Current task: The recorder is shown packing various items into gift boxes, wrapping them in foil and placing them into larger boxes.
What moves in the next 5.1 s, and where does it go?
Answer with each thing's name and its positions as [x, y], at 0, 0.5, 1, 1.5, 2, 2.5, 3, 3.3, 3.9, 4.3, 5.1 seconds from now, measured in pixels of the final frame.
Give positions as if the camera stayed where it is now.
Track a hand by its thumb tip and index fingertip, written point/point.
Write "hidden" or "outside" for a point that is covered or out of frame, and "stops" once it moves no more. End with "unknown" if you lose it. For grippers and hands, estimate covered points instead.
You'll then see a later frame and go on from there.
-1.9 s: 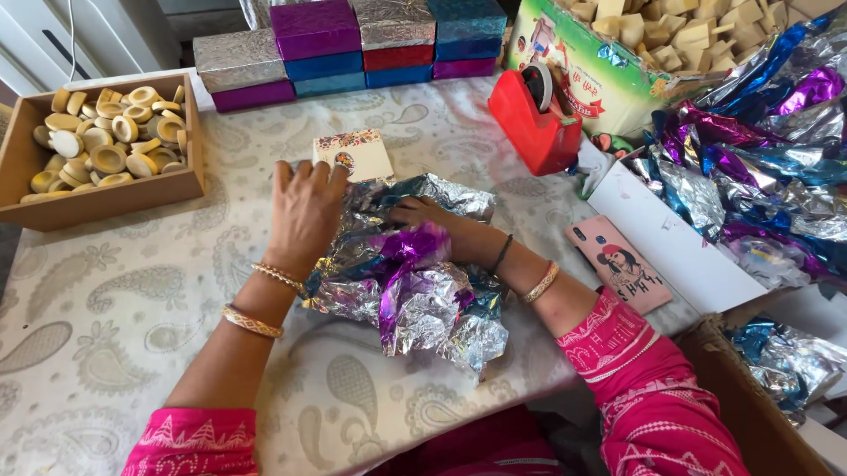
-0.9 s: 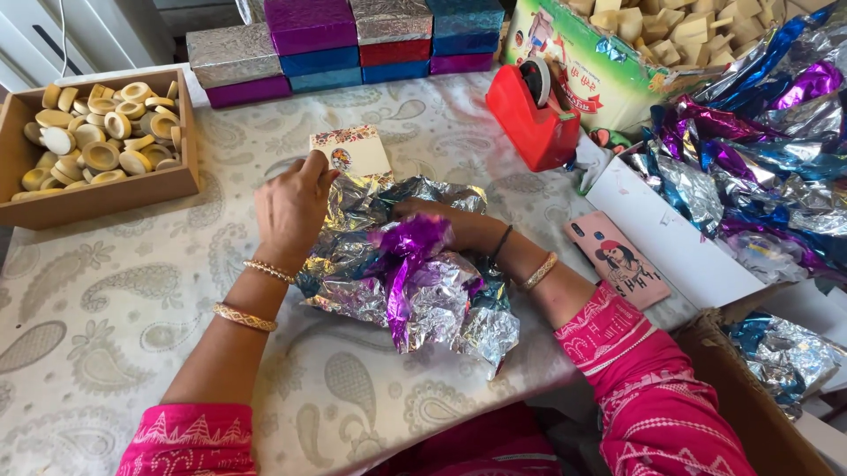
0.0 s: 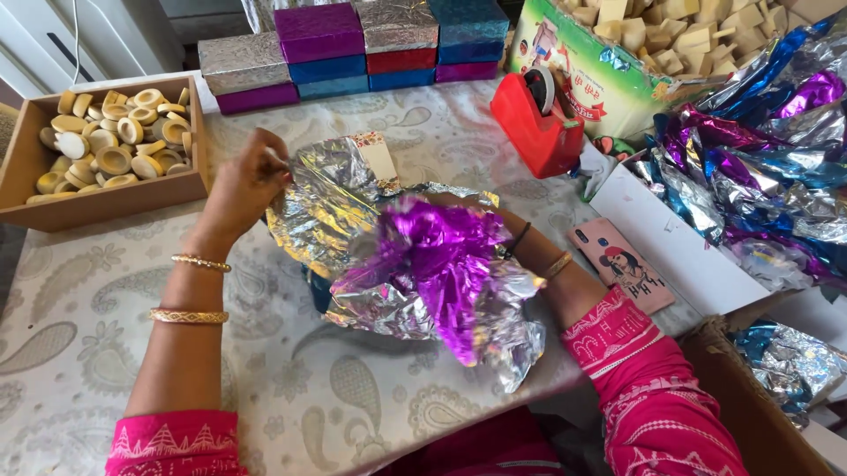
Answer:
bunch of purple and blue foil sheets: [417, 254] [418, 249] [492, 208] [499, 150] [452, 166] [453, 186] [447, 186] [451, 171] [464, 148] [455, 152] [470, 183]
left hand: [290, 177]/[279, 157] [353, 181]/[348, 153] [366, 181]/[388, 184] [390, 186]/[400, 185] [416, 174]/[402, 139] [407, 177]/[405, 155] [398, 171]/[401, 148] [391, 146]/[417, 138] [421, 174]/[422, 161] [406, 170]/[410, 161] [414, 155]/[421, 124]
right hand: [429, 234]/[406, 205] [410, 207]/[397, 178] [434, 178]/[428, 141] [477, 143]/[486, 97] [478, 154]/[508, 102] [491, 150]/[490, 151] [474, 189]/[462, 186] [443, 201]/[435, 165] [494, 170]/[509, 137] [514, 161]/[522, 127] [503, 167]/[521, 101]

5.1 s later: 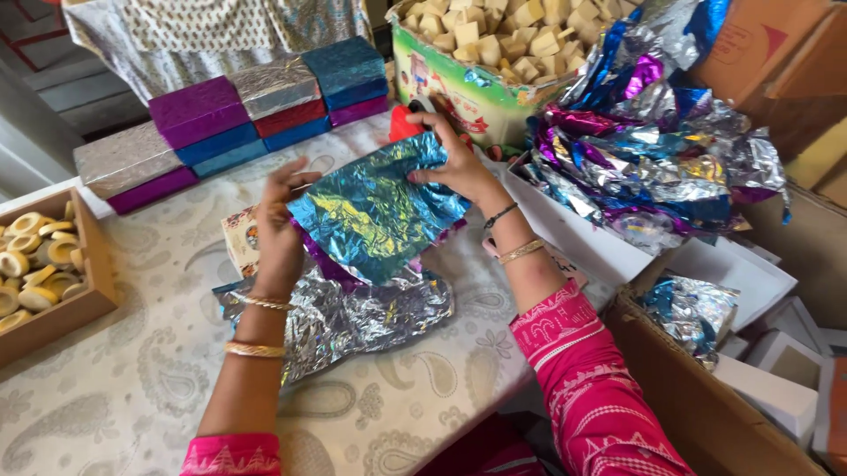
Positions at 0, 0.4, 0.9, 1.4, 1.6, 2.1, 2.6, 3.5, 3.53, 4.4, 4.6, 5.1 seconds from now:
bunch of purple and blue foil sheets: [377, 212] [390, 184] [418, 212] outside [650, 29] [626, 90] [628, 95] [619, 120] [620, 120] [592, 137] [585, 116] [585, 116]
blue and silver foil sheet: [341, 315] [341, 315] [341, 315] [341, 315] [341, 315] [341, 315] [341, 315] [341, 315] [341, 315] [341, 315] [341, 315] [472, 401]
smooth white stone: hidden hidden hidden hidden hidden hidden hidden [747, 55] [747, 53] [612, 127] [611, 109] [611, 109]
left hand: [313, 200]/[310, 171] [360, 209]/[314, 154] [373, 207]/[362, 182] [443, 209]/[442, 168] [518, 181]/[526, 131] [619, 139]/[635, 114] [613, 156]/[631, 125] [638, 151]/[639, 128] [639, 152]/[639, 130] [604, 106]/[598, 105] [549, 106]/[549, 107] [440, 77]/[440, 83]
right hand: [406, 189]/[404, 123] [418, 149]/[420, 89] [428, 197]/[383, 116] outside [677, 74]/[681, 38] [719, 84]/[716, 72] [691, 116]/[674, 128] [805, 39]/[789, 26] [806, 38]/[791, 18] [620, 147]/[606, 110] [649, 100]/[637, 75] [441, 355]/[409, 312]

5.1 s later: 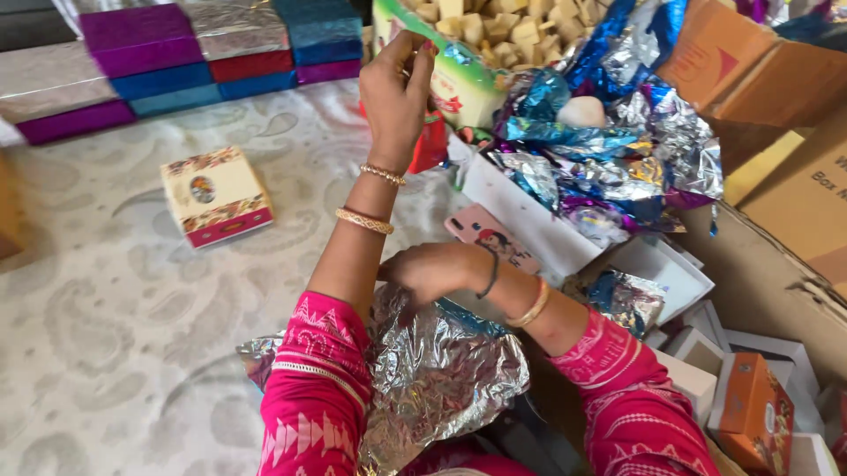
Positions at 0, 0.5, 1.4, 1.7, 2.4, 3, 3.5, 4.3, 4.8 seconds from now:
blue and silver foil sheet: [423, 370] [331, 299] [285, 287] [291, 274] [300, 277] [274, 284] [290, 225] [290, 257] [280, 282]
left hand: [425, 45]/[425, 53] [361, 192]/[350, 184] [195, 248]/[210, 239] [188, 241]/[196, 229] [303, 264]/[285, 210] [279, 259]/[283, 225] [167, 203]/[239, 190] [232, 242]/[219, 212] [218, 233]/[214, 212]
right hand: [399, 324]/[372, 281] [295, 219]/[287, 205] [304, 227]/[293, 211] [316, 213]/[309, 204] [299, 202]/[285, 192] [295, 187]/[298, 188] [315, 149]/[327, 151] [305, 172]/[301, 159] [292, 178]/[289, 170]

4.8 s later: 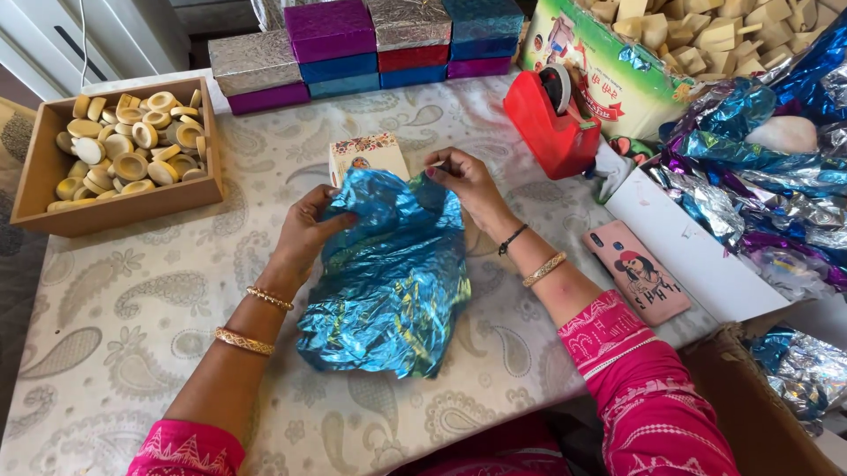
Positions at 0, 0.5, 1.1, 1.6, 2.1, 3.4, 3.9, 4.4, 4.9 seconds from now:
blue and silver foil sheet: [390, 271] [417, 282] [404, 274] [409, 271] [401, 275] [388, 280] [392, 271] [388, 263] [393, 255]
cream floral gift box: [367, 160] [367, 160] [367, 160] [367, 160] [367, 160] [341, 158] [408, 103] [361, 217] [366, 233]
left hand: [354, 220]/[353, 198] [346, 203]/[343, 208] [337, 204]/[334, 212] [325, 199]/[320, 203] [437, 265]/[434, 225] [425, 278]/[425, 232] [376, 218]/[397, 210] [281, 192]/[326, 174] [299, 191]/[333, 182]
right hand: [428, 174]/[426, 166] [433, 163]/[435, 157] [438, 155]/[439, 150] [453, 150]/[450, 148] [447, 152]/[439, 154] [365, 165]/[378, 112] [448, 99]/[465, 55] [364, 236]/[339, 211] [404, 281]/[360, 209]

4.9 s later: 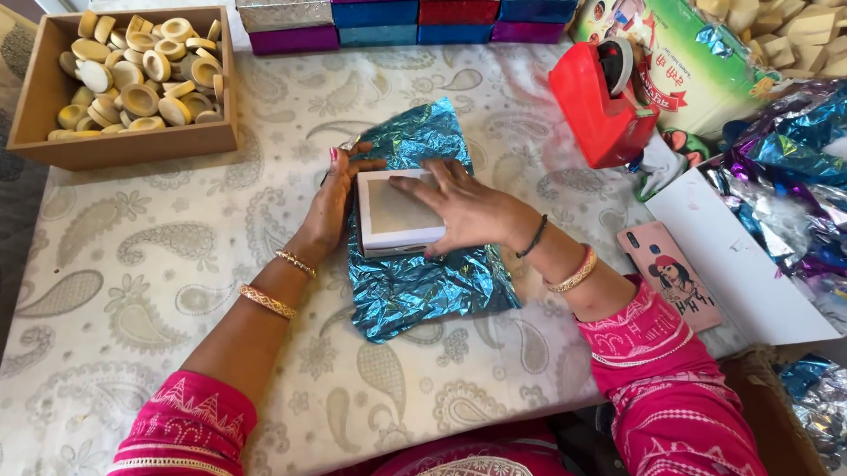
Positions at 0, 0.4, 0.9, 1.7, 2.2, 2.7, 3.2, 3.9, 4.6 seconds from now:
cream floral gift box: [408, 210] [413, 194] [412, 187] [409, 199] [417, 203] [417, 203] [417, 203] [415, 210] [412, 213]
left hand: [334, 152]/[369, 146] [357, 157]/[371, 143] [348, 168]/[301, 123] [334, 158]/[344, 147] [339, 174]/[346, 164] [332, 171]/[343, 159] [329, 172]/[336, 157] [323, 169]/[316, 164] [324, 186]/[320, 182]
right hand: [432, 261]/[396, 179] [445, 237]/[414, 158] [443, 228]/[417, 153] [438, 239]/[416, 165] [439, 175]/[435, 162] [452, 152]/[441, 147] [452, 189]/[450, 181] [440, 235]/[419, 190] [415, 242]/[401, 178]

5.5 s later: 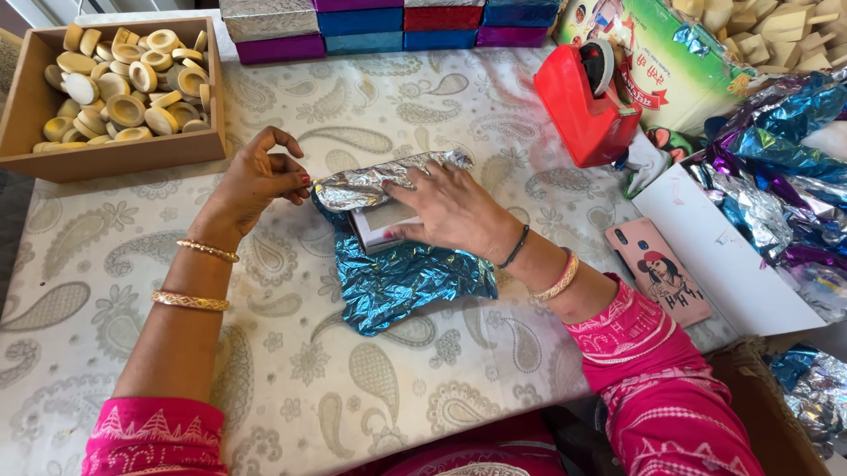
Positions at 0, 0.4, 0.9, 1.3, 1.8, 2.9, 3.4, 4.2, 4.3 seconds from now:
left hand: [308, 176]/[299, 156] [314, 172]/[310, 158] [329, 173]/[320, 166] [325, 171]/[314, 168] [327, 162]/[315, 148] [325, 160]/[321, 158] [331, 173]/[333, 164] [336, 177]/[308, 137] [334, 176]/[310, 139]
right hand: [392, 236]/[392, 181] [344, 206]/[325, 173] [331, 153]/[339, 144] [329, 154]/[338, 152] [341, 143]/[348, 144] [338, 148]/[346, 148] stops

